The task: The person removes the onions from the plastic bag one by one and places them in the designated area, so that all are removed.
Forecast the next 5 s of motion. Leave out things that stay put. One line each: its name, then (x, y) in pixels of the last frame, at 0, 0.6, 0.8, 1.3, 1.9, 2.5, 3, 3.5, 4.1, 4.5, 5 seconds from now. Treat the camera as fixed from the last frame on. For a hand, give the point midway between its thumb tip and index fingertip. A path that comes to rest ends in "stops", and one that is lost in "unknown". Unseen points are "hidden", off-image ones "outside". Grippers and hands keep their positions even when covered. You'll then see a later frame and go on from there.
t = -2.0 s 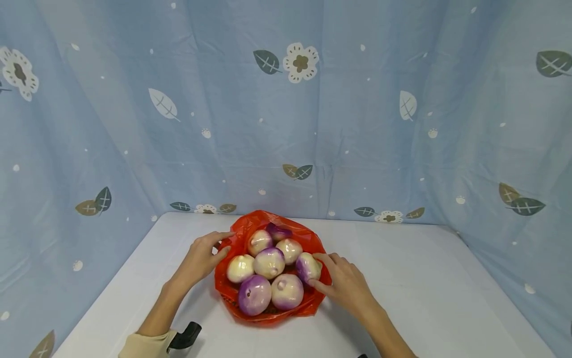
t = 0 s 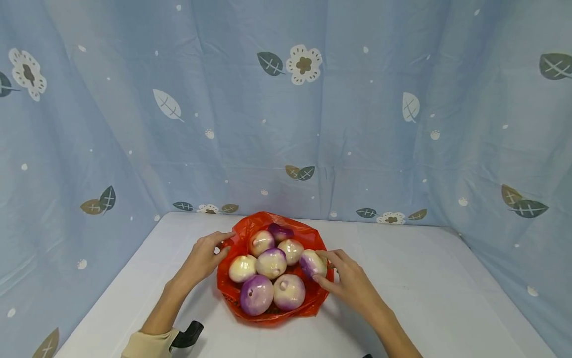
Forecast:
peeled white and purple onion: (313, 265) (316, 263) (316, 262) (319, 260) (326, 253) (345, 245) (354, 253) (354, 257) (350, 256) stops
right hand: (313, 269) (316, 267) (316, 266) (320, 264) (328, 256) (348, 248) (354, 256) (353, 259) stops

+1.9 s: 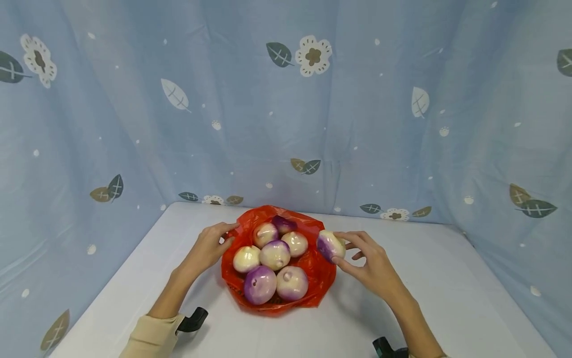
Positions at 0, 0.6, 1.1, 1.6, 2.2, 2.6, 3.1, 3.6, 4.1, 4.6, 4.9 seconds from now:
peeled white and purple onion: (331, 247) (350, 240) (358, 248) (357, 251) (354, 251) (352, 250) stops
right hand: (332, 250) (352, 243) (358, 251) (356, 254) (354, 256) (354, 254) (352, 254) (353, 255) (351, 254) (346, 254) (342, 255)

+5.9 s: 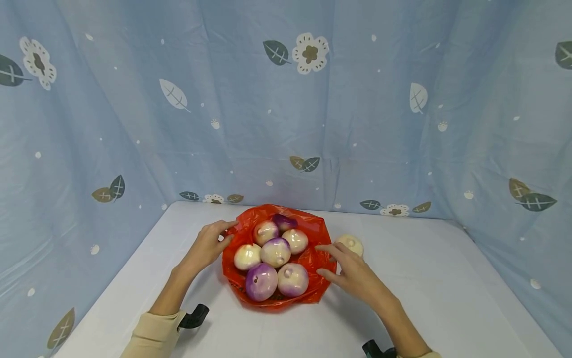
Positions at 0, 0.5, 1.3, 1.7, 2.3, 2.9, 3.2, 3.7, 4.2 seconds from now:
large pale purple onion: (293, 279) (293, 279) (292, 279) (292, 281) (295, 281) (298, 279) (300, 278) (302, 277) (305, 274)
right hand: (316, 264) (300, 275) (292, 284) (291, 285) (294, 285) (296, 284) (298, 283) (300, 281) (304, 279)

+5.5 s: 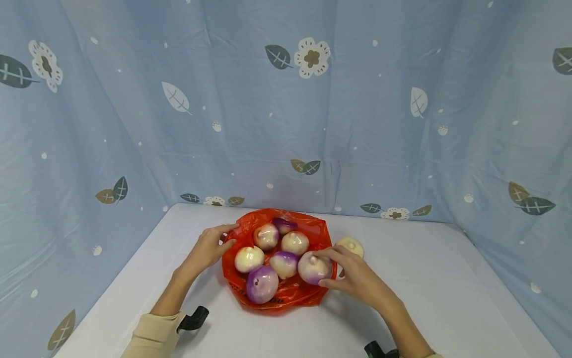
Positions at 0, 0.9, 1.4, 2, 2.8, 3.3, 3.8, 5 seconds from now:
large pale purple onion: (315, 267) (328, 258) (346, 242) (363, 238) (377, 240) (384, 247) (384, 254) (380, 255)
right hand: (315, 273) (328, 263) (349, 248) (367, 243) (381, 245) (388, 251) (386, 257) (384, 257)

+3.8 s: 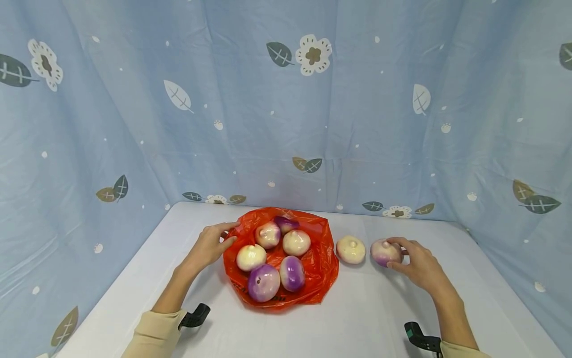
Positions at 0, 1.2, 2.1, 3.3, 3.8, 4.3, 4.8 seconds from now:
right hand: (389, 256) (387, 256) (386, 257) (387, 252) (377, 250) (357, 253) (333, 261)

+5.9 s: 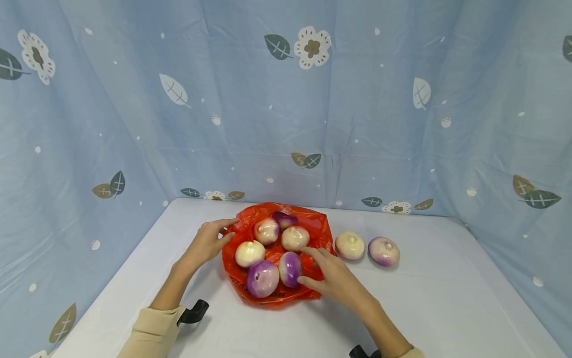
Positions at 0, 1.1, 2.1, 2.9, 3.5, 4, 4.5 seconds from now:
white onion with purple band: (290, 270) (292, 269) (294, 265) (298, 264) (300, 263) (308, 257) (326, 250)

